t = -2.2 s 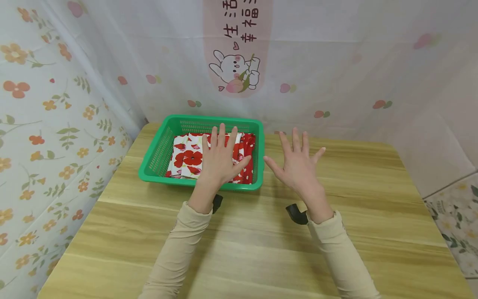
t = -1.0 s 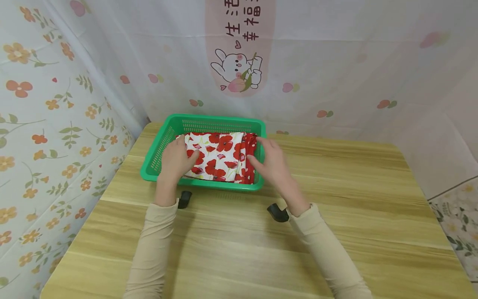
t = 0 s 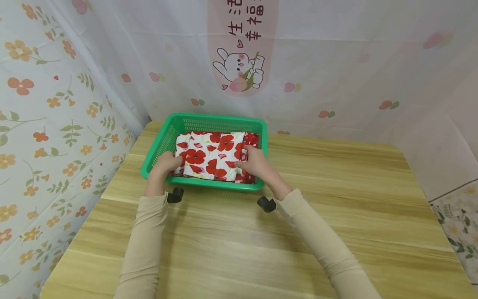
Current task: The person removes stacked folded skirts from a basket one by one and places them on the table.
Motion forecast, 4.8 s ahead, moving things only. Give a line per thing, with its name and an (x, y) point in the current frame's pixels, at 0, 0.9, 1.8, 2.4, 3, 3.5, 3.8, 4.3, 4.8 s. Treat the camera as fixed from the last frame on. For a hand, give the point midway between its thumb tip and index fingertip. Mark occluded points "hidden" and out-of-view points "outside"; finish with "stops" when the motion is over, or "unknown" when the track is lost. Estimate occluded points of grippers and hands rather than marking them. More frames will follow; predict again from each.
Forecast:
white skirt with red flowers: (211, 154) (208, 155) (209, 155) (209, 151) (216, 150) (222, 155) (224, 154) (236, 151) (249, 149)
left hand: (180, 161) (178, 160) (181, 152) (182, 143) (186, 145) (192, 160) (195, 155) (204, 142) (214, 140)
right hand: (241, 155) (241, 141) (240, 157) (241, 150) (249, 145) (256, 147) (256, 146) (267, 139) (282, 139)

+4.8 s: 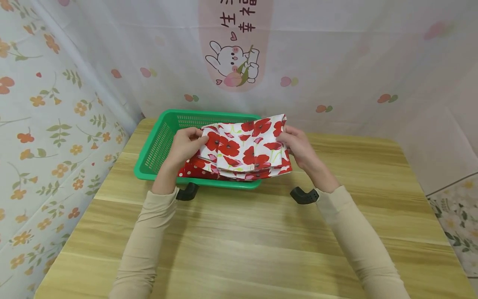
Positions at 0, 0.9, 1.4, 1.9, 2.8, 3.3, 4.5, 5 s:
white skirt with red flowers: (243, 148) (275, 150) (292, 154) (308, 161) (316, 178) (314, 174) stops
left hand: (208, 138) (238, 139) (257, 144) (275, 152) (289, 175) (286, 174) (219, 142) (187, 144)
right hand: (278, 136) (316, 140) (336, 146) (352, 155) (353, 172) (351, 172) (281, 151) (256, 146)

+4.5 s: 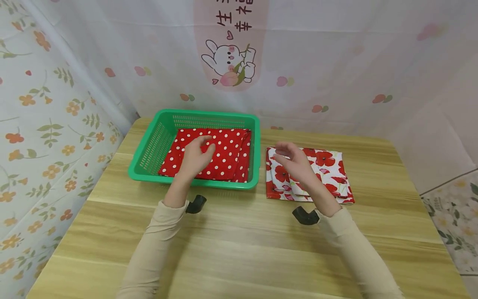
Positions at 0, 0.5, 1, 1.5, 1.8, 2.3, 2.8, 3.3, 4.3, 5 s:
red polka-dot skirt: (211, 155) (211, 155) (211, 155) (211, 155) (211, 155) (205, 155) (204, 154) (205, 152) (192, 146) (185, 170)
left hand: (215, 142) (183, 144) (169, 152) (168, 158) (174, 160) (177, 157) (181, 151) (182, 149) (161, 136) (150, 162)
right hand: (278, 151) (253, 146) (245, 142) (237, 145) (233, 148) (232, 149) (230, 150) (229, 154) (230, 141) (228, 167)

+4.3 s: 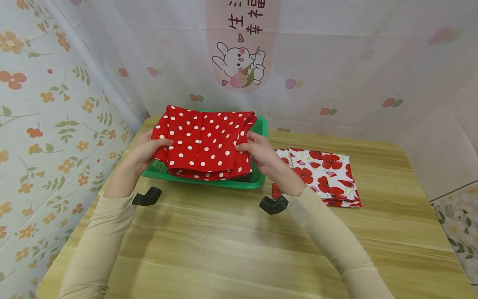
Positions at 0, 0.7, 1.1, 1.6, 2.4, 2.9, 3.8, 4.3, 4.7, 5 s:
red polka-dot skirt: (203, 144) (196, 167) (189, 197) (183, 234) (193, 231) stops
left hand: (172, 135) (161, 159) (152, 197) (147, 234) (158, 230) (168, 198) (189, 134) (188, 134) (190, 139) (189, 142)
right hand: (238, 140) (236, 166) (226, 202) (218, 238) (234, 239) (239, 229) (236, 134) (239, 131) (242, 132) (242, 139)

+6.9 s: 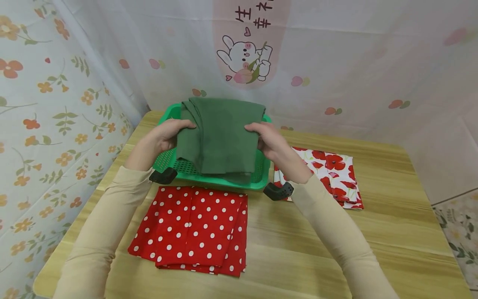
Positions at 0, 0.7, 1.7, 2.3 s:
dark green skirt: (220, 137) (241, 163) (304, 232) (317, 253)
left hand: (198, 126) (211, 150) (268, 224) (285, 242)
right hand: (248, 125) (281, 149) (343, 220) (350, 238)

